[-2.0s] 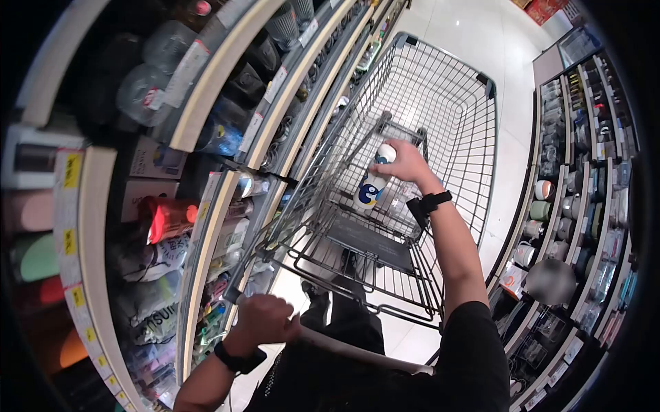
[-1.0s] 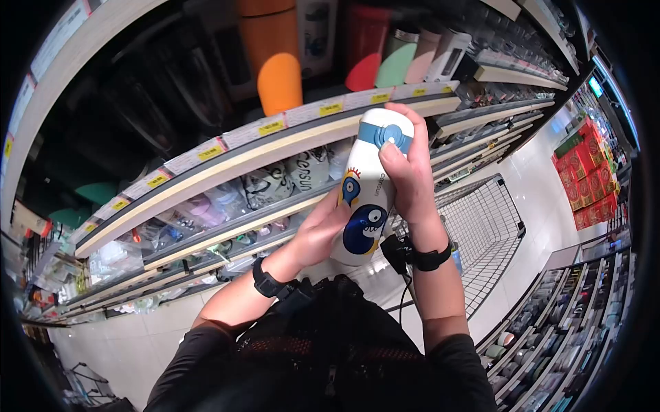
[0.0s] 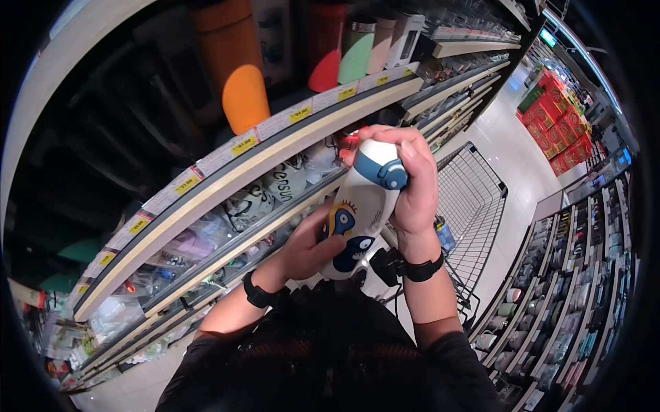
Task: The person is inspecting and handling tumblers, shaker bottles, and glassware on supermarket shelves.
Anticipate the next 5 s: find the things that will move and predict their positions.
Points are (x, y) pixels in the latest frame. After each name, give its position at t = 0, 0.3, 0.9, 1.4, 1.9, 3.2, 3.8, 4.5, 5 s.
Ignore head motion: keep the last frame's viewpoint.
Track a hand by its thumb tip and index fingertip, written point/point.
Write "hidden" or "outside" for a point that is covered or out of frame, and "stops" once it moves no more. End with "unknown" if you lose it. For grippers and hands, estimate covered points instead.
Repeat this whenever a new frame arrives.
white thermos with blue cartoon monsters: (356, 221) (371, 217) (356, 212) (349, 241) (344, 248) (351, 231) (348, 218) (360, 218) (359, 233)
blue and white flip-top thermos lid: (381, 165) (396, 155) (377, 141) (363, 214) (375, 241) (377, 232) (370, 201) (395, 215) (394, 231)
left hand: (339, 238)/(352, 206) (354, 231)/(365, 194) (350, 211)/(363, 192) (362, 262)/(350, 201) (373, 270)/(366, 204) (376, 252)/(372, 200) (369, 246)/(368, 197) (354, 227)/(360, 193) (359, 248)/(363, 209)
right hand: (402, 149)/(376, 133) (418, 131)/(388, 124) (371, 164)/(378, 150) (332, 247)/(360, 166) (333, 287)/(376, 197) (332, 280)/(429, 174) (332, 231)/(372, 180) (385, 201)/(397, 202) (380, 246)/(401, 212)

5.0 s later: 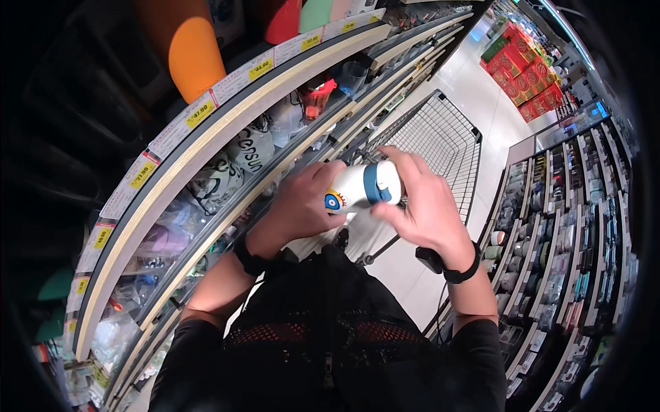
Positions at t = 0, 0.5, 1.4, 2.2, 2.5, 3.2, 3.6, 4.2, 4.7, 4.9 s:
white thermos with blue cartoon monsters: (342, 192) (345, 191) (370, 172) (381, 168) (392, 166) (388, 177) (368, 179) (369, 182) (370, 181) (374, 182)
blue and white flip-top thermos lid: (383, 183) (386, 187) (434, 162) (467, 157) (474, 164) (449, 180) (409, 179) (411, 182) (407, 180) (412, 184)
left hand: (343, 208)/(341, 165) (340, 204)/(345, 166) (366, 194)/(371, 149) (395, 193)/(399, 146) (405, 181)/(404, 125) (388, 198)/(402, 148) (362, 196)/(373, 154) (366, 198)/(373, 158) stops
right hand: (370, 202)/(386, 161) (372, 204)/(381, 152) (420, 175)/(421, 140) (493, 148)/(460, 130) (501, 155)/(468, 139) (424, 189)/(440, 151) (389, 185)/(399, 154) (415, 208)/(406, 151) (411, 186)/(417, 138) (408, 201)/(410, 161)

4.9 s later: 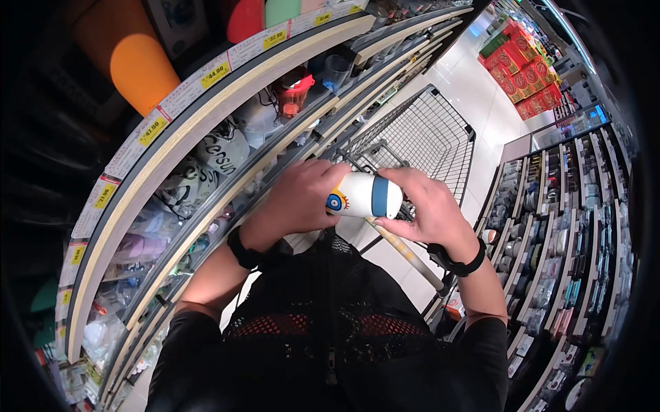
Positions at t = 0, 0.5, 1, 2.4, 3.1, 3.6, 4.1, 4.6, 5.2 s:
white thermos with blue cartoon monsters: (345, 194) (346, 198) (344, 180) (378, 175) (378, 189) (360, 201) (365, 214) (365, 217) (359, 211)
blue and white flip-top thermos lid: (387, 198) (388, 199) (383, 177) (427, 126) (386, 147) (381, 157) (375, 169) (374, 172) (378, 165)
left hand: (337, 208)/(347, 169) (341, 214)/(350, 174) (335, 192)/(341, 154) (365, 235)/(373, 143) (354, 194)/(366, 148) (354, 234)/(352, 161) (341, 208)/(354, 172) (340, 209)/(356, 177) (326, 210)/(347, 177)
right hand: (381, 216)/(385, 172) (377, 221)/(383, 177) (372, 185)/(383, 164) (421, 129)/(420, 115) (406, 141)/(363, 143) (391, 152)/(350, 152) (398, 158)/(356, 155) (399, 160)/(355, 157) (406, 154)/(366, 156)

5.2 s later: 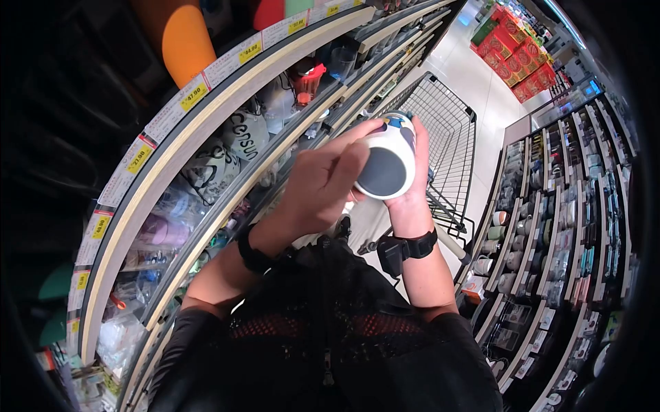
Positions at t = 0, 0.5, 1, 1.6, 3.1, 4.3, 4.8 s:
white thermos with blue cartoon monsters: (387, 160) (377, 152) (386, 151) (385, 157) (352, 137) (347, 140) (339, 144)
blue and white flip-top thermos lid: (398, 117) (430, 102) (438, 92) (437, 79) (384, 74) (373, 72) (364, 65)
left hand: (365, 142)/(375, 127) (380, 198)/(364, 134) (375, 211)/(380, 159) (322, 196)/(396, 187) (366, 192)/(348, 136) (357, 197)/(341, 127) (326, 201)/(348, 146)
right hand: (418, 113)/(385, 117) (399, 120)/(426, 78) (433, 107)/(419, 82) (426, 89)/(419, 59) (373, 71)/(378, 48) (357, 65)/(368, 51) (363, 77)/(357, 50)

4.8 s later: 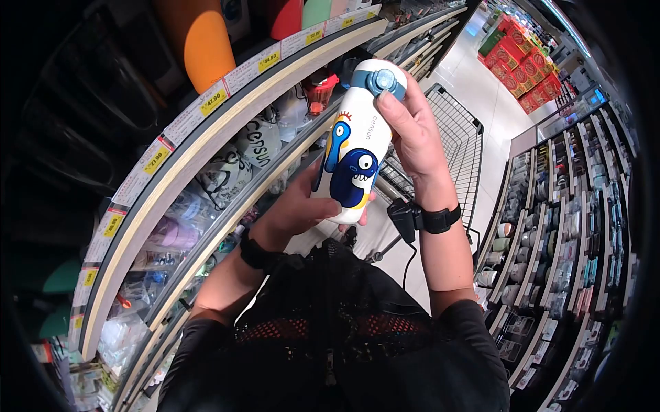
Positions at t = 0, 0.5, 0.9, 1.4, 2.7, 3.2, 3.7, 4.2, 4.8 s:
white thermos with blue cartoon monsters: (354, 154) (351, 147) (354, 147) (361, 156) (367, 109) (355, 116) (314, 44) (291, 5) outside
blue and white flip-top thermos lid: (379, 79) (380, 71) (383, 71) (390, 79) (402, 49) (385, 54) outside outside outside
left hand: (340, 209)/(362, 157) (357, 199)/(352, 137) (346, 206)/(358, 154) (368, 211)/(335, 125) (369, 147)/(336, 88) (358, 152)/(322, 96) (323, 105)/(268, 50) (298, 120)/(264, 68) (292, 98)/(258, 55)
right hand: (379, 91)/(372, 64) (367, 79)/(384, 58) (379, 77)/(384, 53) (405, 88)/(387, 57) (399, 66)/(409, 31) (404, 41)/(362, 33) outside outside outside

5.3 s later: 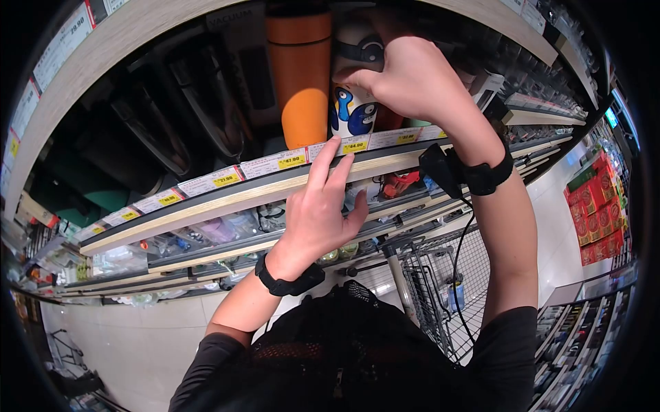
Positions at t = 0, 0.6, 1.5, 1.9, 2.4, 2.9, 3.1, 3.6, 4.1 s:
wire shopping cart: (456, 283) (456, 283) (456, 283) (456, 283) (456, 283) (464, 273) (463, 272) (479, 267) (500, 259)
left hand: (356, 192)/(350, 154) (357, 195)/(351, 163) (359, 210)/(363, 176) (376, 253)/(382, 239) (419, 299)/(415, 282) (413, 293)/(394, 281) (412, 289)/(395, 280) (422, 277)/(405, 278) (443, 267)/(428, 268)
right hand: (351, 76)/(370, 21) (353, 91)/(373, 20) (373, 110)/(380, 60) (445, 195)/(471, 147) (458, 342)/(464, 338) (431, 358)/(420, 369) (431, 358)/(420, 369) (442, 352)/(430, 362) (463, 338)/(453, 350)

